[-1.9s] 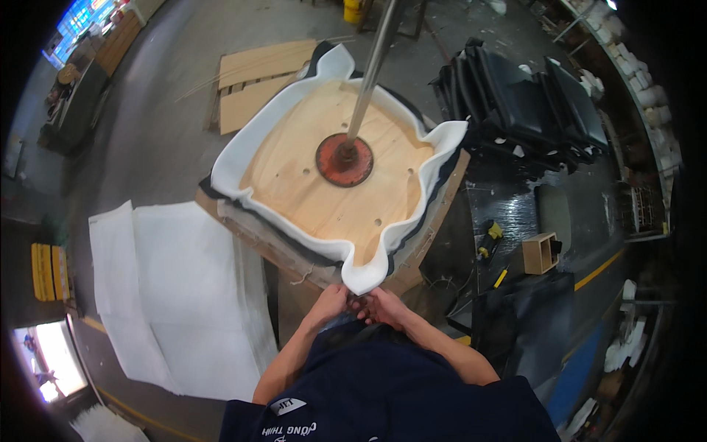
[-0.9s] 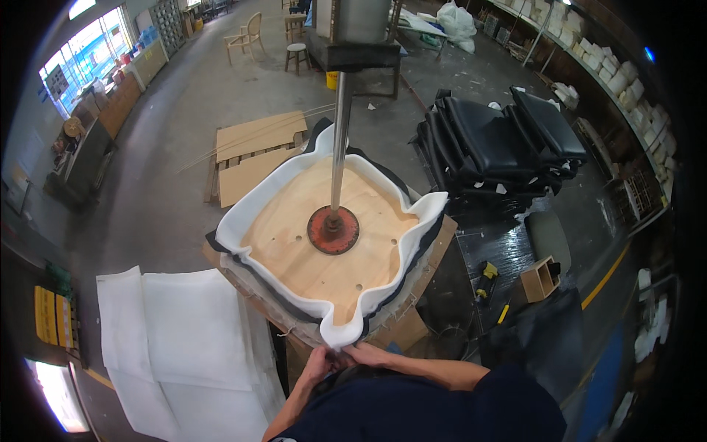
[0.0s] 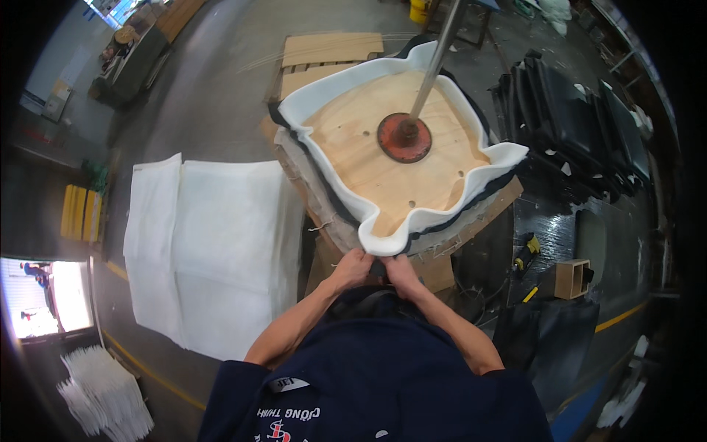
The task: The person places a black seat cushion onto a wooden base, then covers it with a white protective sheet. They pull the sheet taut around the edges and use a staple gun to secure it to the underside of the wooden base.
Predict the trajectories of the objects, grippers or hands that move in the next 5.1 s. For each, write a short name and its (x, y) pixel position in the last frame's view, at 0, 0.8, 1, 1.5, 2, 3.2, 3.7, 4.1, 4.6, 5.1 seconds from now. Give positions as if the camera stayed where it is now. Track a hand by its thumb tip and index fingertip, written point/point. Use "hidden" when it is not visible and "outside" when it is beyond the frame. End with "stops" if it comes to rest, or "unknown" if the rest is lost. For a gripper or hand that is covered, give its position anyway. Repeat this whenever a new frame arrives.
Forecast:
left hand: (374, 251)/(369, 268) (372, 259)/(376, 270) (369, 256)/(373, 273) (346, 261)/(345, 275) (398, 243)/(389, 238) (410, 245)/(406, 231) (411, 234)/(399, 221) (402, 243)/(394, 244) (397, 244)/(386, 243) (426, 241)/(425, 222)
right hand: (381, 249)/(379, 266) (377, 255)/(374, 269) (376, 254)/(374, 274) (407, 250)/(403, 240) (393, 248)/(389, 238) (438, 237)/(433, 229) (436, 234)/(430, 230) (434, 233)/(430, 231) (448, 228)/(444, 223) (446, 235)/(443, 230)

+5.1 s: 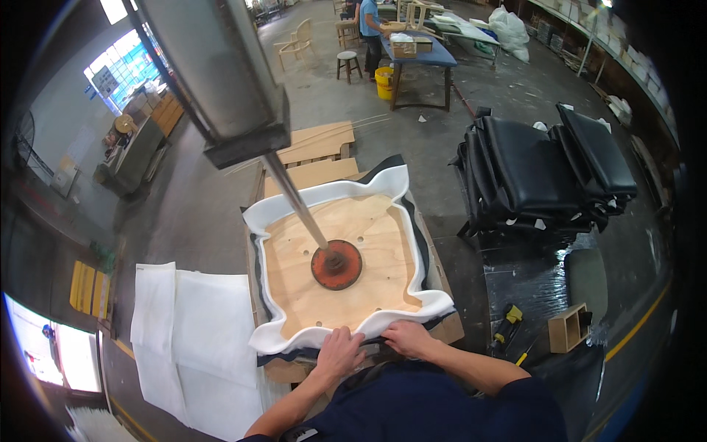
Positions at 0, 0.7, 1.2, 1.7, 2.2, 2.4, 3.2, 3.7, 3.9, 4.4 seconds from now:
black seat cushion with plywood base and white padding: (338, 265) (342, 262) (337, 262) (349, 258) (354, 259) (358, 254) (348, 260) (335, 264) stops
yellow and black staple gun: (509, 322) (509, 322) (509, 322) (509, 322) (509, 322) (509, 321) (513, 330) (476, 316) (455, 314) (431, 293)
left hand: (362, 353)/(358, 337) (374, 345)/(371, 321) (369, 341)/(360, 322) (374, 331)/(366, 322) (365, 334)/(369, 323) (363, 331)/(365, 319) (385, 322)/(375, 313) (402, 306)/(391, 303) (405, 304)/(393, 302) (399, 297)/(386, 297)
right hand: (386, 343)/(384, 338) (400, 338)/(400, 334) (400, 337)/(399, 335) (481, 323)/(478, 318) (468, 363)/(472, 360) (488, 339)/(506, 333) (508, 332)/(516, 327) (474, 330)/(472, 304) (454, 331)/(448, 302) (436, 313)/(425, 297)

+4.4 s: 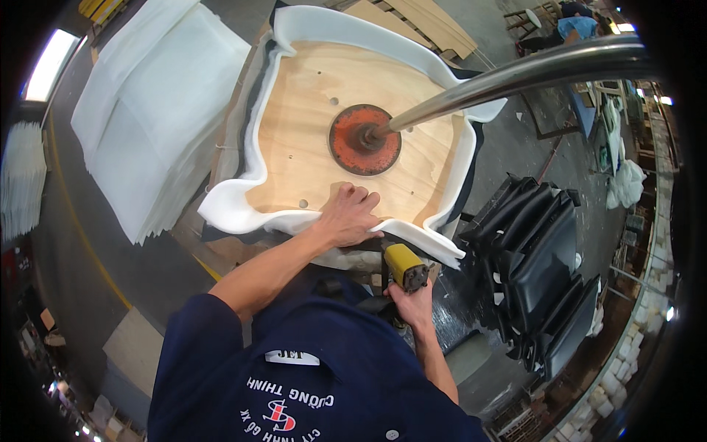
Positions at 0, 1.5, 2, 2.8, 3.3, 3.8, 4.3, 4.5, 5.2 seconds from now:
black seat cushion with plywood base and white padding: (353, 138) (363, 153) (349, 151) (350, 144) (341, 144) (342, 144) (350, 148) (357, 151) (358, 145)
yellow and black staple gun: (405, 271) (386, 296) (385, 288) (365, 294) (359, 265) (357, 264) (392, 291) (421, 286) (406, 280)
left hand: (378, 237)/(368, 223) (308, 255)/(305, 243) (329, 263)/(324, 250) (338, 244)/(331, 235) (341, 240)/(336, 227) (342, 238)/(335, 227) (331, 229)/(322, 213) (327, 230)/(335, 198) (371, 242)/(359, 227)
right hand: (390, 289)/(396, 263) (352, 288)/(376, 259) (364, 285)/(387, 260) (346, 296)/(371, 264) (345, 276)/(353, 254) (344, 274)/(354, 253) (373, 291)/(379, 270) (399, 282)/(404, 265) (387, 280)/(393, 262)

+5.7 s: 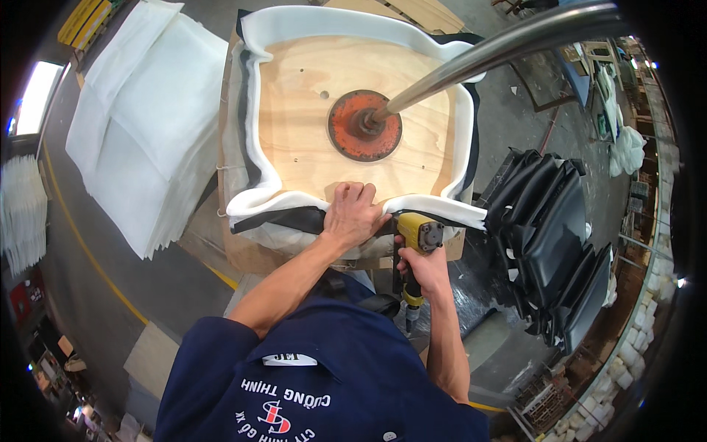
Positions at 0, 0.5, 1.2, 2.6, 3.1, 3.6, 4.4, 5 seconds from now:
yellow and black staple gun: (418, 238) (418, 234) (421, 240) (425, 240) (419, 233) (429, 229) (422, 232) (425, 249)
right hand: (401, 250)/(400, 237) (402, 246)/(400, 237) (406, 254)/(415, 217) (407, 256)/(419, 217) (403, 248)/(409, 211) (416, 246)/(419, 208) (407, 251)/(413, 211) (409, 262)/(415, 231)

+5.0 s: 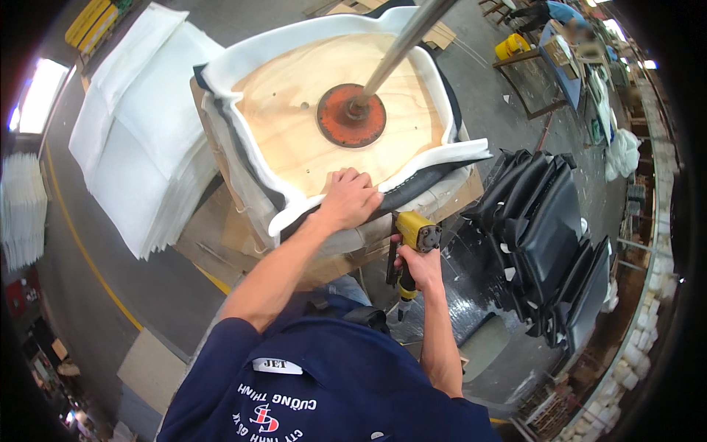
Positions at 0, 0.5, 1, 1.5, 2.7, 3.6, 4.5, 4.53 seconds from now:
yellow and black staple gun: (415, 236) (419, 225) (409, 224) (414, 220) (402, 225) (402, 232) (399, 220) (399, 221)
left hand: (379, 202)/(370, 198) (377, 211)/(363, 201) (376, 207)/(364, 203) (375, 208)/(364, 198) (371, 205)/(366, 198) (368, 215)/(359, 169) (372, 215)/(369, 170) (371, 217)/(369, 171)
right hand: (400, 249)/(405, 220) (403, 241)/(408, 210) (397, 241)/(401, 202) (400, 237)/(406, 200) (389, 242)/(394, 204) (387, 242)/(386, 229) (382, 234)/(385, 212) (382, 236)/(387, 212)

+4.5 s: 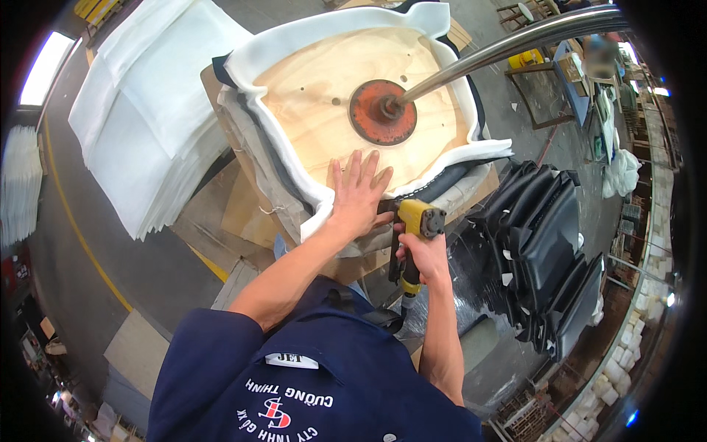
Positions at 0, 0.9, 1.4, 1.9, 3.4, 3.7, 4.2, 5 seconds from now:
black seat cushion with plywood base and white padding: (363, 119) (362, 119) (371, 115) (372, 114) (368, 120) (362, 121) (360, 117) (371, 106)
yellow and black staple gun: (419, 223) (411, 229) (409, 236) (399, 306) (420, 257) (423, 233) (425, 223) (407, 217)
left hand: (388, 215)/(392, 170) (380, 216)/(389, 173) (370, 205)/(378, 173) (315, 194)/(306, 179) (392, 214)/(381, 199) (391, 209)/(381, 192) (396, 204)/(389, 189) (335, 206)/(328, 191)
right hand: (401, 237)/(406, 212) (395, 244)/(403, 208) (397, 250)/(409, 220) (383, 317)/(410, 291) (404, 268)/(423, 231) (407, 246)/(412, 219) (409, 235)/(409, 220) (402, 236)/(413, 201)

